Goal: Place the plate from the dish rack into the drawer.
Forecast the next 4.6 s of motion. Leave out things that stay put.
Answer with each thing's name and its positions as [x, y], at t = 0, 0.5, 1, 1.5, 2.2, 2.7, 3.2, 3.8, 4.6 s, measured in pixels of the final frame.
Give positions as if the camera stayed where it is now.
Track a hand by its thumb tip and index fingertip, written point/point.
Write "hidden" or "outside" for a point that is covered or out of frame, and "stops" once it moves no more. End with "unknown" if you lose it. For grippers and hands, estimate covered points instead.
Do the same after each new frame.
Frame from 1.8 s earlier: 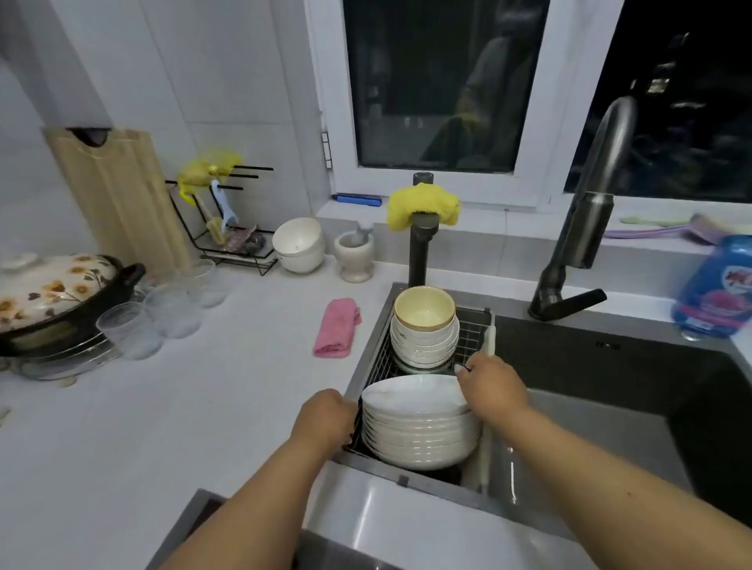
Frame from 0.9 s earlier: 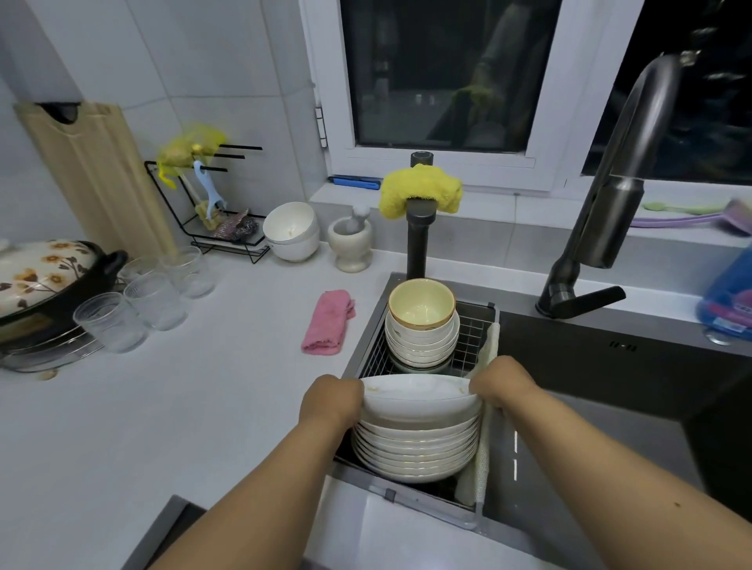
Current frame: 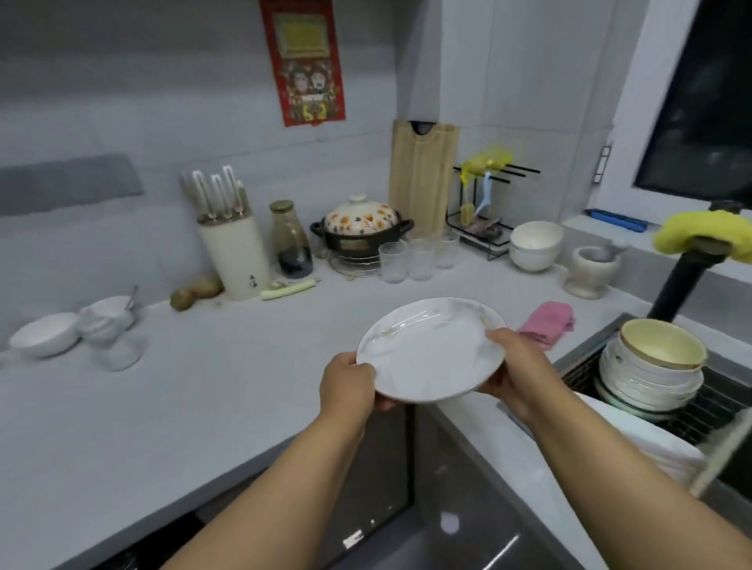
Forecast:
white plate: [431, 349] outside outside outside outside outside outside outside outside
left hand: [367, 383]/[384, 373] outside outside outside outside outside outside outside outside
right hand: [485, 333]/[472, 330] [79, 538]/[54, 551] outside outside outside outside outside outside outside

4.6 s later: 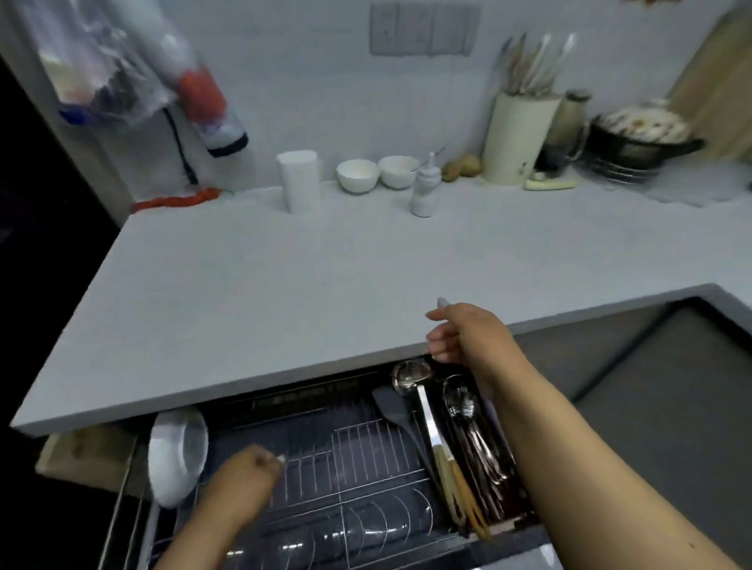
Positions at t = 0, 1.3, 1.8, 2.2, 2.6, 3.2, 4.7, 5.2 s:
white plate: hidden outside outside outside outside outside [261, 494] [210, 459]
left hand: [280, 457]/[272, 481] outside outside outside outside outside [168, 549]/[113, 540] [147, 554]/[105, 525]
right hand: [436, 305]/[424, 320] outside outside outside outside outside [273, 462]/[276, 462] [202, 444]/[220, 417]

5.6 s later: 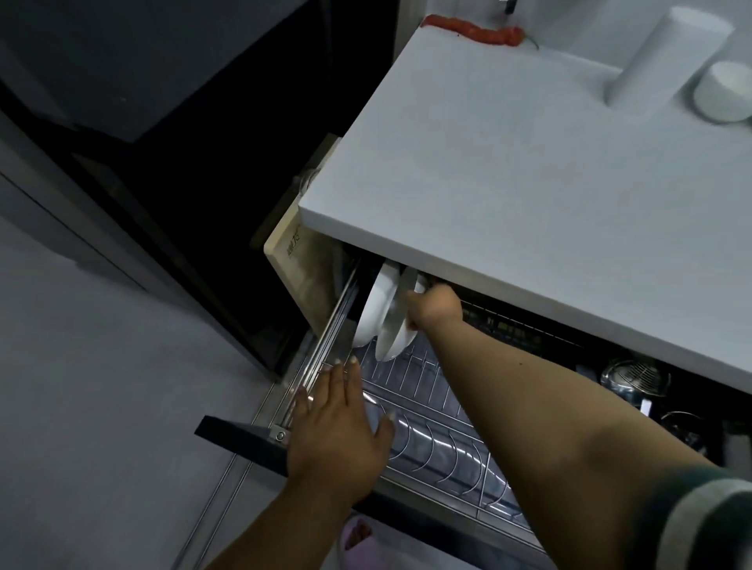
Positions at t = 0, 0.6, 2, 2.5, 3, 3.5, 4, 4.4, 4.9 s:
left hand: [390, 404]/[351, 348] [386, 412]/[350, 359] outside outside outside outside outside outside outside
right hand: [406, 292]/[411, 306] [385, 282]/[399, 297] unknown

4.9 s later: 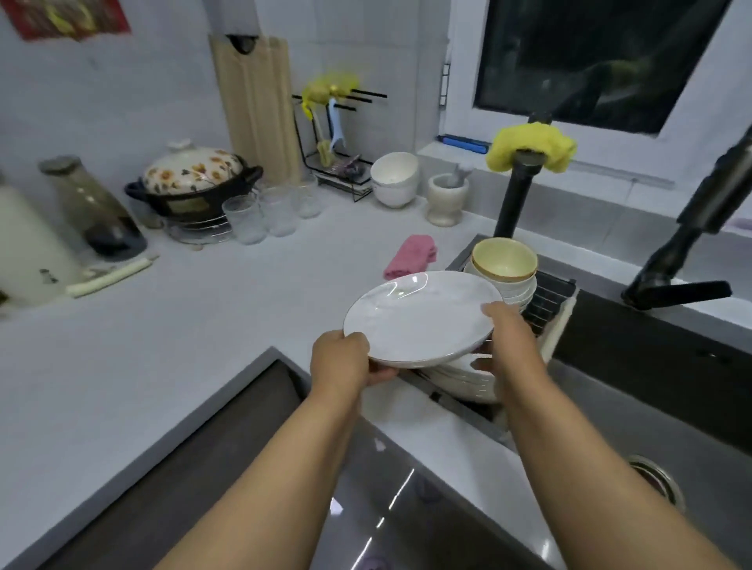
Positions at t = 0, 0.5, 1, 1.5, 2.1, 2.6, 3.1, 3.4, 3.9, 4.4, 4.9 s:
white plate: [423, 319] [194, 428] outside hidden hidden outside outside outside outside outside outside
left hand: [360, 354]/[378, 341] [103, 551]/[128, 532] unknown
right hand: [483, 307]/[473, 303] [249, 380]/[235, 379] outside unknown

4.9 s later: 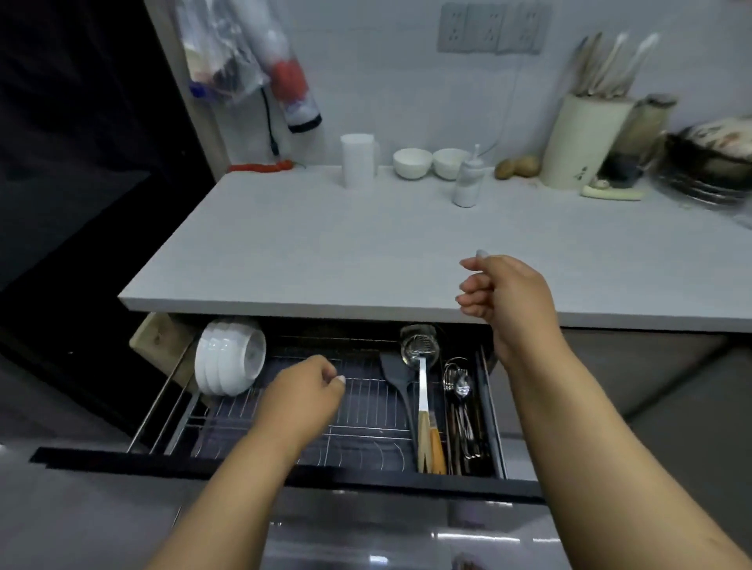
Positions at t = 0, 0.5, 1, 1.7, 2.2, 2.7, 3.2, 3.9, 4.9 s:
white plate: hidden outside outside outside outside outside outside [551, 308] [294, 382]
left hand: [342, 372]/[337, 377] [574, 333]/[566, 338] outside outside outside outside outside [469, 309]/[477, 321] [196, 402]/[154, 392]
right hand: [476, 254]/[462, 265] outside outside outside outside outside outside [627, 303]/[608, 293] [311, 368]/[311, 369]

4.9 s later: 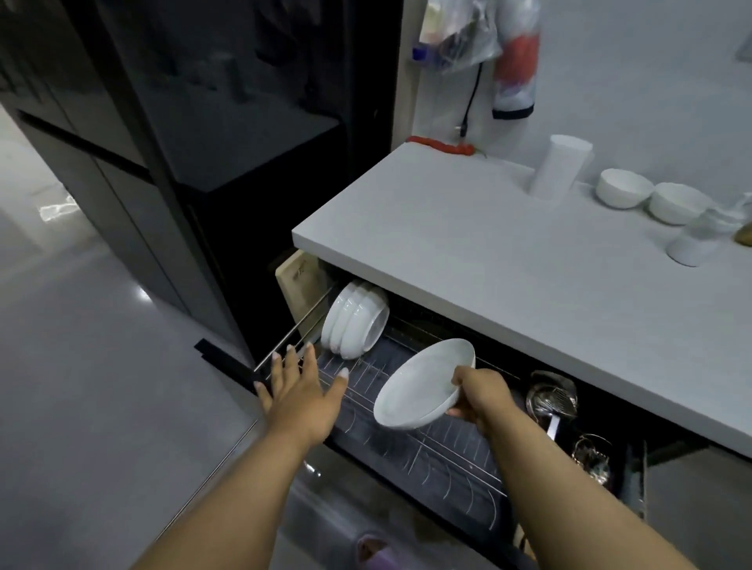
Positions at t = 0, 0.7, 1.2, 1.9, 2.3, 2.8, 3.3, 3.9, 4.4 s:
white plate: [424, 384] [382, 338] [370, 340] [370, 328] [378, 332] [378, 332] hidden hidden hidden
left hand: [342, 367]/[306, 337] [335, 351]/[303, 330] [334, 355]/[300, 332] [332, 358]/[308, 335] [398, 353]/[388, 334] [694, 457]/[674, 409] outside unknown
right hand: [453, 381]/[451, 381] [388, 321]/[399, 331] [374, 303]/[385, 323] [376, 307]/[389, 308] [503, 269]/[514, 247] outside unknown

